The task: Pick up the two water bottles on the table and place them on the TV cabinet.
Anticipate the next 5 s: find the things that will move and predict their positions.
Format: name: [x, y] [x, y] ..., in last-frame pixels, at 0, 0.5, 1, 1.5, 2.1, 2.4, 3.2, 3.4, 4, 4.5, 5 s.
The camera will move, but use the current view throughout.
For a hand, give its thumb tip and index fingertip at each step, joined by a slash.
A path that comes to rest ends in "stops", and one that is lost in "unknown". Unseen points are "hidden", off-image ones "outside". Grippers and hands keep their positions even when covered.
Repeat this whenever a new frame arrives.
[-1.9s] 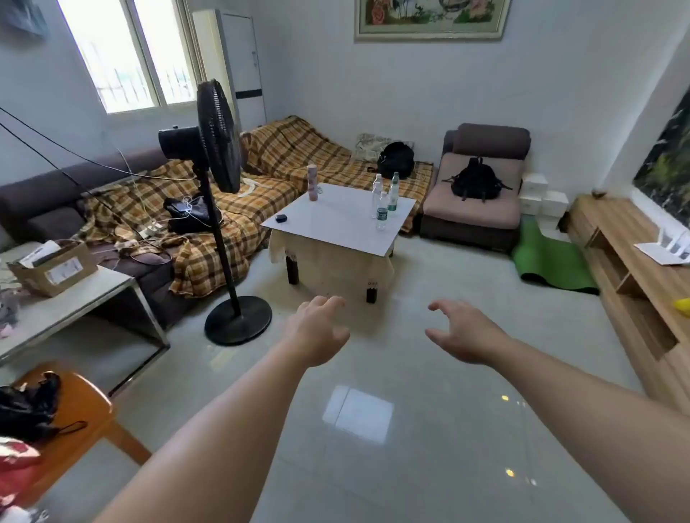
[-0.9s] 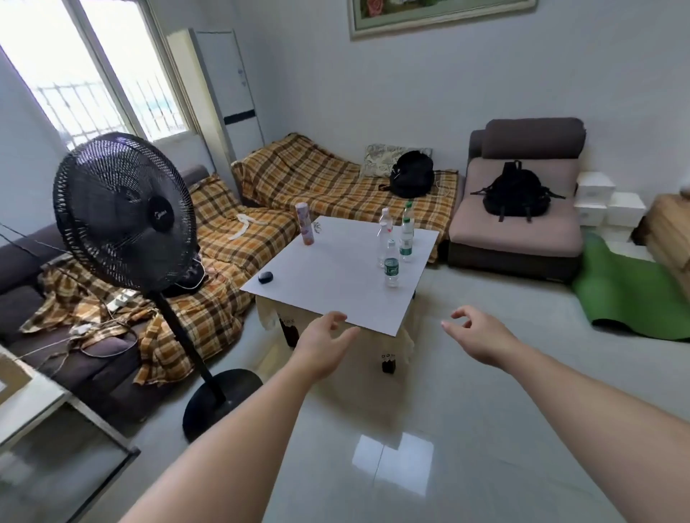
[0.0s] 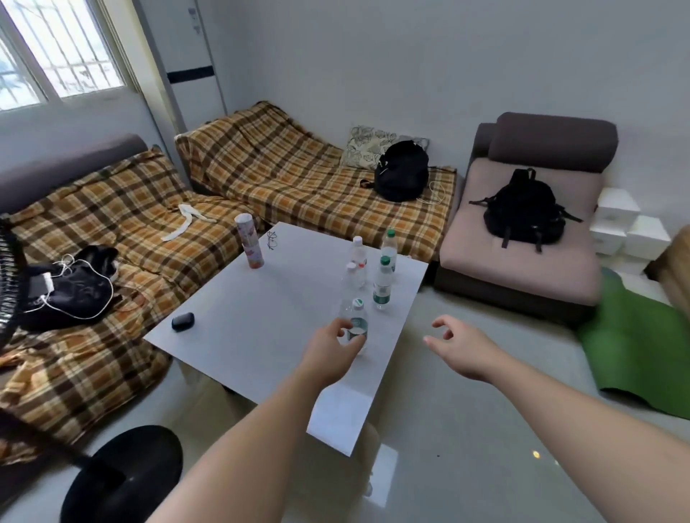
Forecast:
red-label water bottle with white cap: [358, 258] [358, 258] [358, 258] [358, 258] [363, 253] [363, 256] [393, 228] [424, 225] [604, 300] outside outside
green-capped water bottle with green-white label: [388, 248] [388, 248] [388, 248] [388, 248] [388, 243] [386, 245] [446, 217] [491, 226] outside outside outside
left hand: [363, 332]/[353, 323] [399, 268]/[385, 265] [373, 241]/[364, 240] [366, 241]/[360, 242] [365, 242]/[360, 240] [360, 245]/[360, 244] [399, 213]/[399, 210] [437, 206]/[434, 204] [633, 282]/[631, 282] outside outside
right hand: [424, 335]/[433, 325] [435, 264]/[436, 260] [403, 227]/[405, 225] [387, 224]/[387, 224] [390, 234]/[383, 237] [389, 237]/[383, 237] [450, 204]/[449, 202] [497, 209]/[497, 207] outside outside outside

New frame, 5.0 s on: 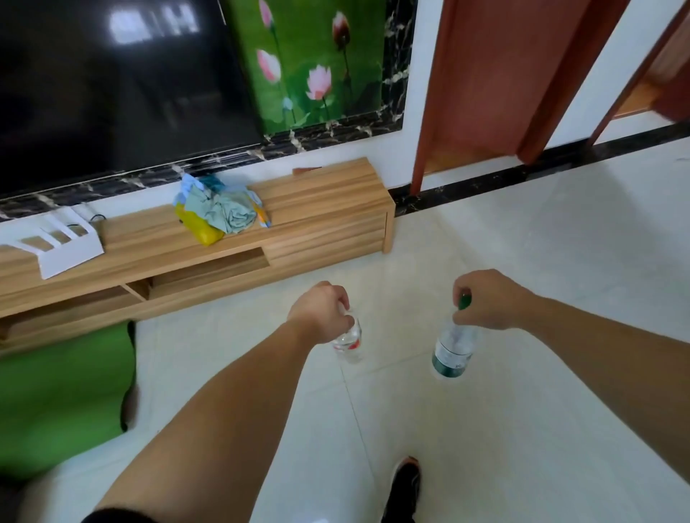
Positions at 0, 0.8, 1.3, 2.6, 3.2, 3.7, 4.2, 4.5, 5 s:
red-label water bottle with white cap: [346, 333] [357, 239] [376, 180] [361, 132] [343, 133] [342, 140] stops
green-capped water bottle with green-white label: [455, 342] [449, 220] [445, 172] [417, 109] [375, 110] [365, 124] [356, 131] [353, 139] [352, 130]
left hand: [349, 316]/[346, 306] [361, 208]/[355, 203] [378, 167]/[376, 164] [361, 124]/[359, 123] [345, 128]/[342, 129] [343, 135]/[338, 136] [343, 137]/[337, 138] [340, 140]/[336, 139] [341, 131]/[330, 126]
right hand: [458, 317]/[461, 311] [450, 198]/[452, 191] [448, 157]/[448, 152] [408, 101]/[409, 101] [377, 102]/[376, 102] [367, 120]/[366, 118] [363, 127]/[359, 129] [356, 134]/[353, 135] [353, 126]/[347, 125]

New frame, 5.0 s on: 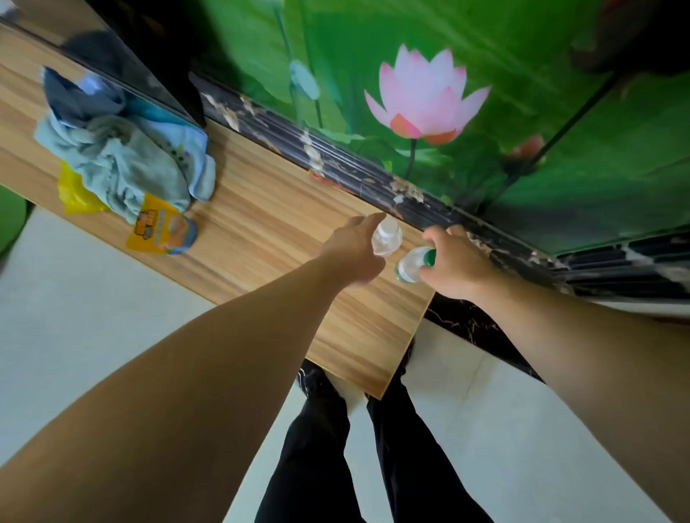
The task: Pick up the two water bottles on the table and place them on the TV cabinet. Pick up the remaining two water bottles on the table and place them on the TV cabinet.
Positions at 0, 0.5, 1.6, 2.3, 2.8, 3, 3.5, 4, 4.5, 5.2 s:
left hand: [376, 258]/[382, 210] [214, 151]/[241, 116] unknown
right hand: [422, 264]/[424, 236] [316, 185]/[315, 144] unknown

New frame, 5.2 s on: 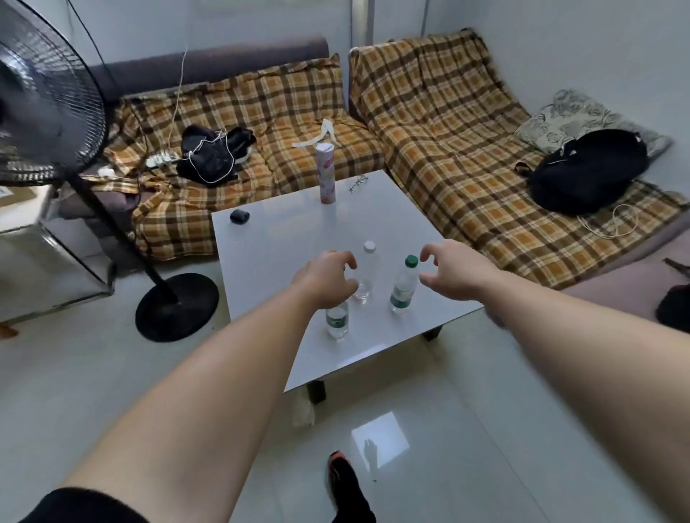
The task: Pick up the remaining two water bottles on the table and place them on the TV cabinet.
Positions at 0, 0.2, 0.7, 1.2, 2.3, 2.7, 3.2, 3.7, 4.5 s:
green-capped water bottle with green-white label: [403, 285] [403, 285] [403, 285] [400, 287] [682, 495] outside hidden hidden hidden
short water bottle with dark green label: [337, 319] [337, 319] [337, 319] [346, 305] [586, 376] outside hidden hidden hidden
left hand: [355, 278]/[354, 264] [347, 270]/[346, 260] [336, 277]/[333, 264] [349, 278]/[349, 277] [649, 363]/[668, 343] outside unknown
right hand: [418, 273]/[421, 258] [407, 266]/[412, 254] [398, 263]/[402, 251] [403, 263]/[399, 261] outside unknown

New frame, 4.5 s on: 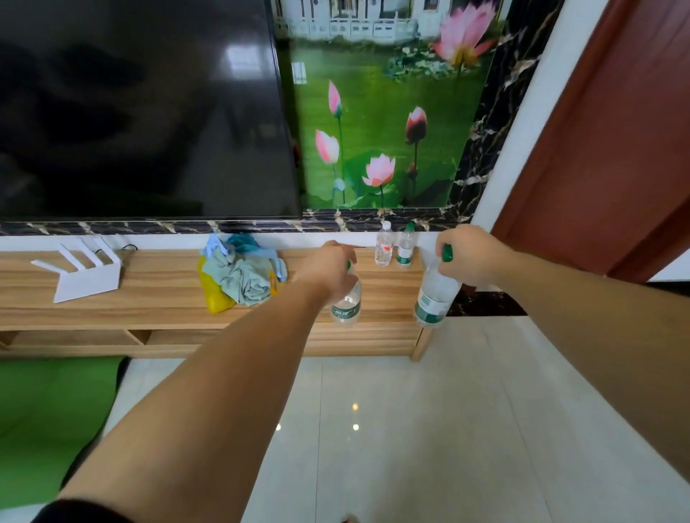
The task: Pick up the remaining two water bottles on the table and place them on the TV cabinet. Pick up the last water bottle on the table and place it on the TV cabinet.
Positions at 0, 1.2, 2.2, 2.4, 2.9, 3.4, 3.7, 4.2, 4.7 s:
green-capped water bottle with green-white label: [436, 291] [397, 216] [368, 252] [366, 248] [366, 251] [366, 251] hidden hidden hidden
short water bottle with dark green label: [346, 300] [352, 225] [348, 256] [350, 255] [349, 260] [349, 260] hidden hidden hidden
left hand: [352, 274]/[354, 259] [360, 194]/[352, 191] [348, 239]/[344, 234] [348, 239]/[345, 233] [347, 186]/[332, 191] [374, 220]/[353, 233] [528, 369]/[506, 401] outside unknown
right hand: [443, 263]/[440, 261] [399, 185]/[394, 184] [370, 229]/[364, 229] [372, 221]/[361, 219] [358, 184]/[348, 180] [373, 200]/[354, 200] [464, 294]/[430, 301] outside outside

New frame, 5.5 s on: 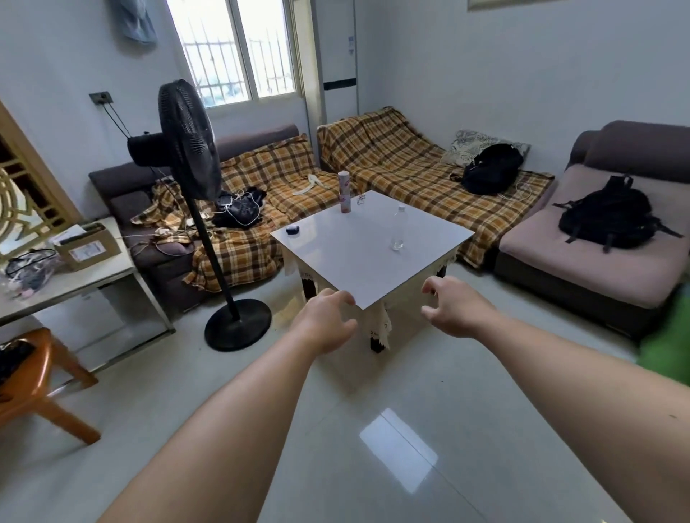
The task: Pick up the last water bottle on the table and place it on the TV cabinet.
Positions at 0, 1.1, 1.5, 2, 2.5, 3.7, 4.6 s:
clear unlabeled bottle with white cap: [399, 229] [399, 229] [399, 229] [399, 229] [399, 229] [409, 216] [497, 356]
left hand: [354, 317]/[355, 300] [357, 191]/[357, 188] [355, 186]/[356, 185] [360, 185]/[361, 184] [366, 200]/[366, 202] [385, 183]/[389, 183] [480, 271]/[501, 274]
right hand: [420, 306]/[423, 290] [385, 189]/[387, 185] [388, 188]/[392, 185] [391, 188]/[394, 187] [398, 208]/[399, 206] [410, 187]/[412, 188] [502, 315]/[511, 312]

